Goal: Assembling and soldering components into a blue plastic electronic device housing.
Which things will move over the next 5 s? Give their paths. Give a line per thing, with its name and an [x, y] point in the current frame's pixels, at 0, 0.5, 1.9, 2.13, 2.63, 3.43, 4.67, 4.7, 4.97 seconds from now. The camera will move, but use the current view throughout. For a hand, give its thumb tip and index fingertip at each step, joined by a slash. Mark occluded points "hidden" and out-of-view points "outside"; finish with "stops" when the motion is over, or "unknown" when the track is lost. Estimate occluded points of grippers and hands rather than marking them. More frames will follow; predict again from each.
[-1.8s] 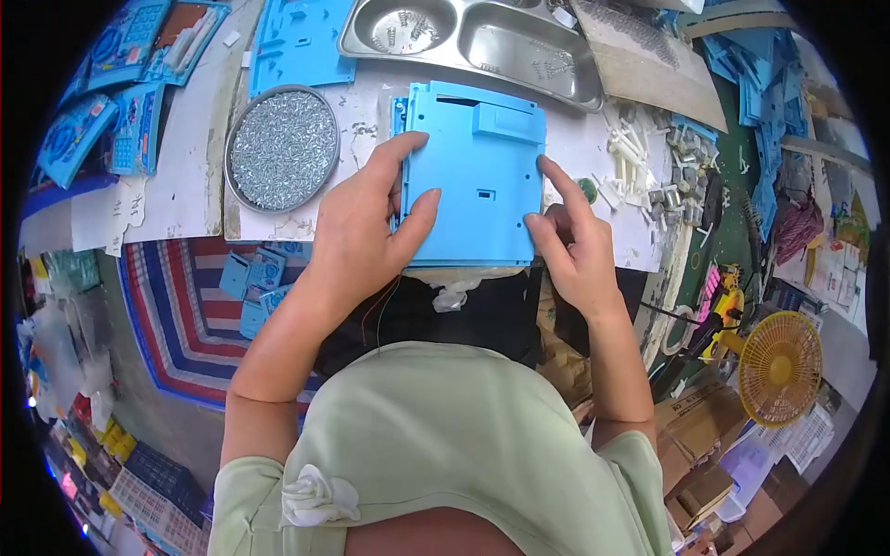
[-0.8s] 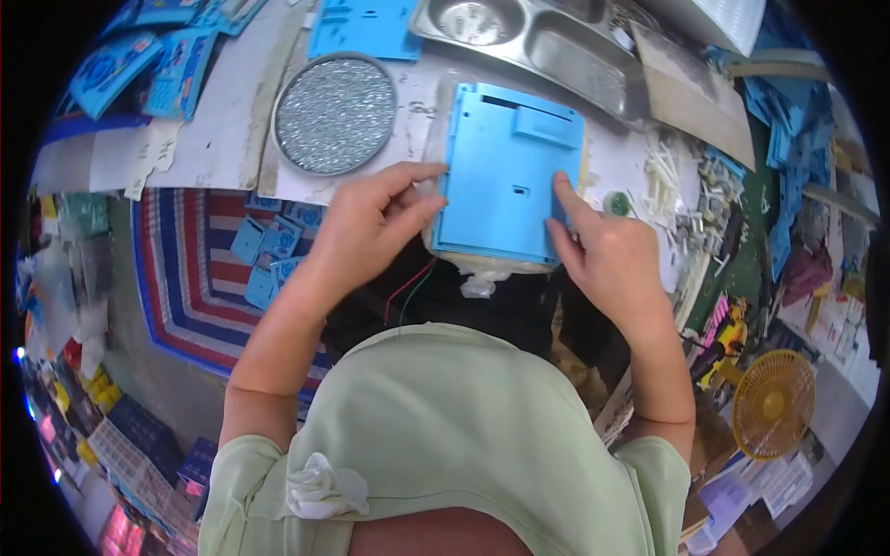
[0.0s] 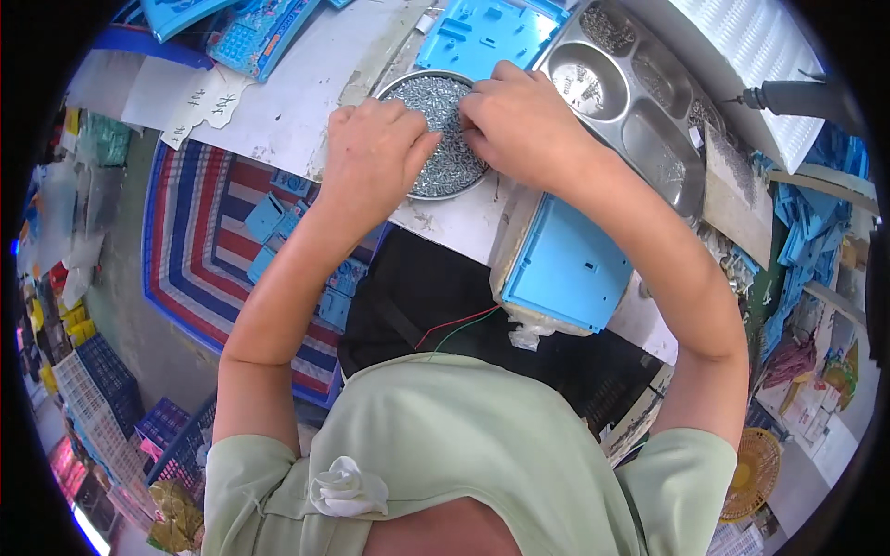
left hand: [433, 139]/[417, 136] [433, 147]/[425, 147] [509, 179]/[483, 163] [426, 136]/[414, 128] [426, 127]/[410, 124] [427, 134]/[413, 131] [459, 217]/[444, 220] [458, 218]/[443, 219] [465, 227]/[458, 226]
right hand: [480, 138]/[482, 127] [529, 97]/[532, 97] [460, 103]/[467, 93] [533, 106]/[546, 77] [618, 271]/[637, 265] [600, 299]/[621, 295] [587, 301]/[608, 294] [589, 301]/[609, 294] [628, 304]/[647, 288]

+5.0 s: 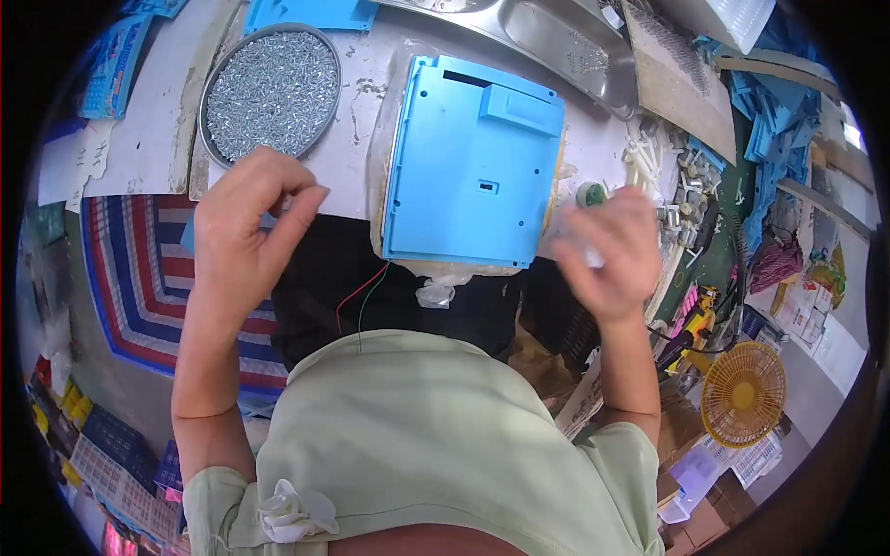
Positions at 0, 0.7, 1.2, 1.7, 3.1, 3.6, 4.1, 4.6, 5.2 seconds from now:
gray electric screwdriver: hidden [765, 205] [737, 257] [756, 230] [690, 373] [704, 372] [733, 271] [743, 134] [765, 281]
left hand: [319, 188]/[308, 189] [436, 200]/[437, 185] [438, 200]/[434, 183] [350, 143]/[329, 108] [262, 59]/[252, 57] [442, 209]/[446, 193] [441, 214]/[437, 204] [439, 217]/[435, 209] [454, 209]/[455, 190]

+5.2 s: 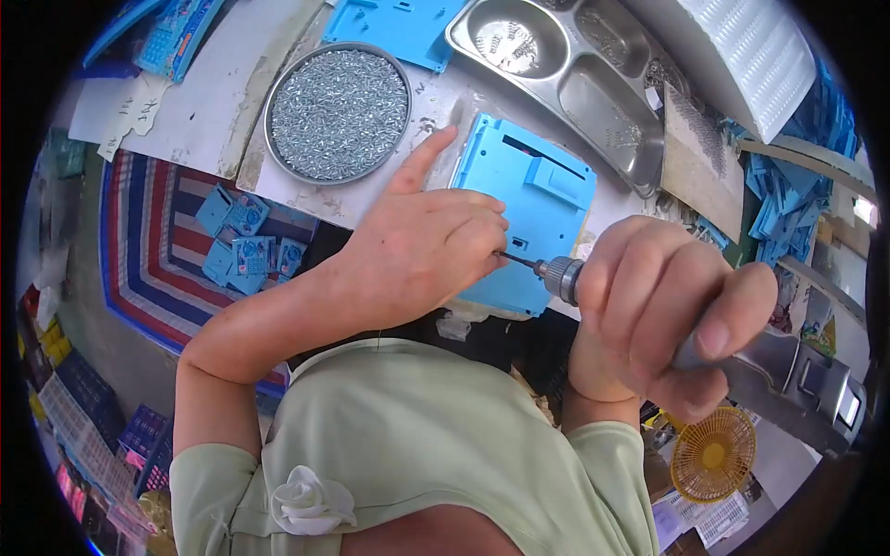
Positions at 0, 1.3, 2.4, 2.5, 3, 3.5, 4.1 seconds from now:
gray electric screwdriver: [730, 354] [712, 117] [749, 213] [746, 217] [705, 106] [701, 137] [685, 306]
left hand: [487, 256]/[493, 242] [451, 171]/[445, 163] [474, 169]/[458, 171] [474, 170]/[456, 170] [473, 245]/[468, 245] [473, 240]/[468, 245] [454, 219]/[462, 206]
right hand: [699, 430]/[714, 344] [652, 78]/[635, 32] [800, 268]/[768, 128] [800, 266]/[776, 130] [583, 45]/[602, 33] [545, 73]/[572, 78] [696, 336]/[648, 224]

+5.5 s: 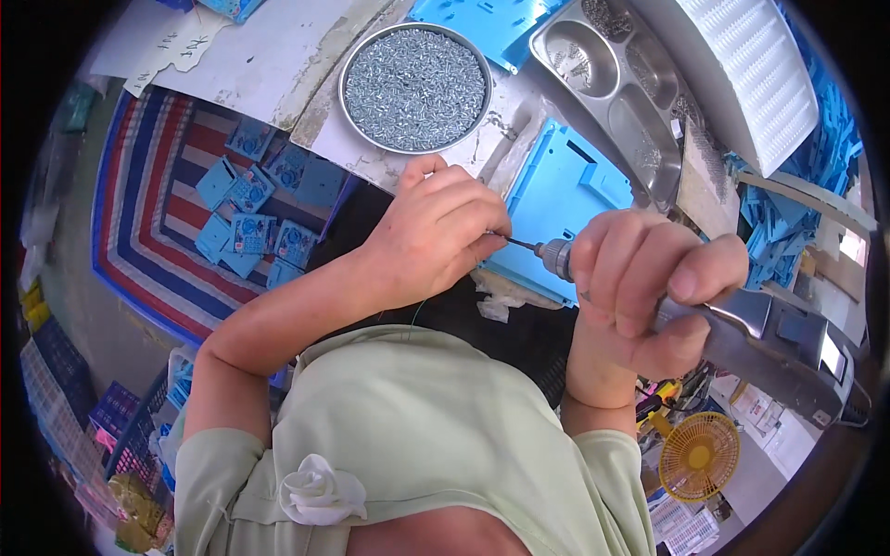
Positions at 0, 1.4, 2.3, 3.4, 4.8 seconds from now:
blue plastic housing with back cover: [556, 206] [570, 221] [577, 237] hidden hidden
gray electric screwdriver: [730, 327] [725, 315] [752, 368] [762, 313] [743, 139]
open blue housing with circuit board: hidden hidden hidden outside [540, 211]
left hand: [494, 243]/[499, 231] [543, 242]/[575, 231] [566, 194]/[592, 174] outside [458, 278]/[478, 266]
right hand: [705, 348]/[685, 284] [713, 291]/[724, 274] [765, 380]/[773, 347] [762, 309]/[754, 271] [584, 227]/[615, 201]

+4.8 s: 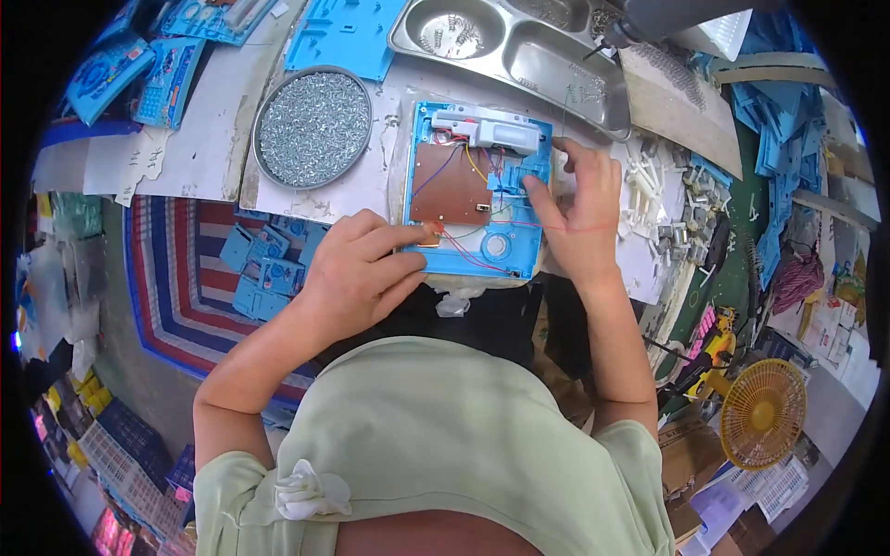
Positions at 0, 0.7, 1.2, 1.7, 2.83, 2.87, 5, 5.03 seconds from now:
left hand: [411, 280]/[420, 263] [420, 283]/[424, 273] [408, 300]/[405, 283] [412, 285]/[417, 272] [403, 280]/[413, 262] [404, 280]/[413, 261] [505, 268]/[519, 282] [509, 269]/[522, 283]
right hand: [534, 189]/[556, 149] [475, 268]/[470, 238] [425, 283]/[428, 259] outside [509, 248]/[511, 236] [509, 250]/[511, 237] [541, 310]/[550, 286] [537, 309]/[546, 285]

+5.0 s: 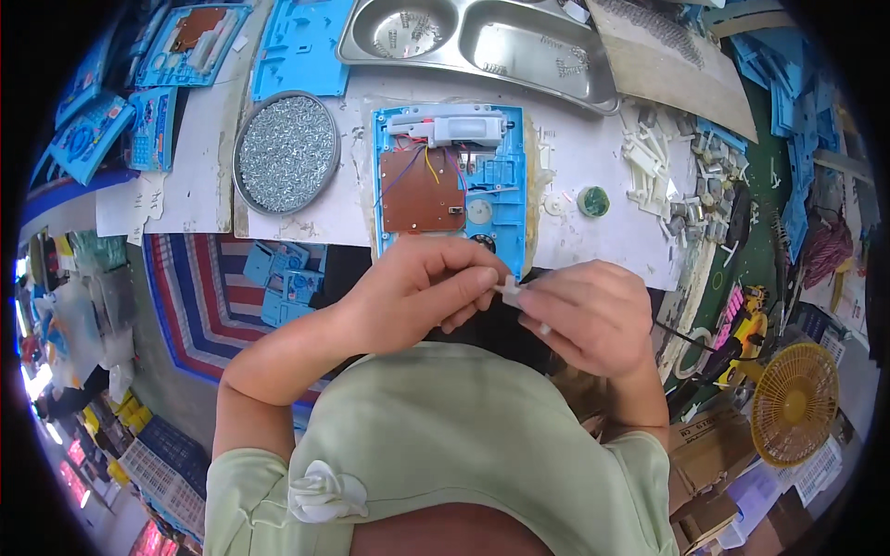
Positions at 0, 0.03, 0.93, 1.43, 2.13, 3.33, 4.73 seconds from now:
white plastic slider piece: [513, 293] [511, 288] [506, 219] [489, 214] [496, 213] stops
small gray plastic button piece: hidden hidden hidden hidden hidden [633, 229] [614, 194]
left hand: [484, 273]/[503, 285] [488, 273]/[506, 286] [452, 200]/[454, 184] [454, 204]/[458, 191] [417, 217]/[440, 179] [600, 9]/outside [434, 267]/[444, 255]
right hand: [530, 313]/[530, 290] [526, 312]/[526, 288] [529, 235]/[530, 213] [510, 227]/[509, 204] [691, 147]/[698, 137] [632, 241]/[643, 237] [629, 226]/[622, 219]

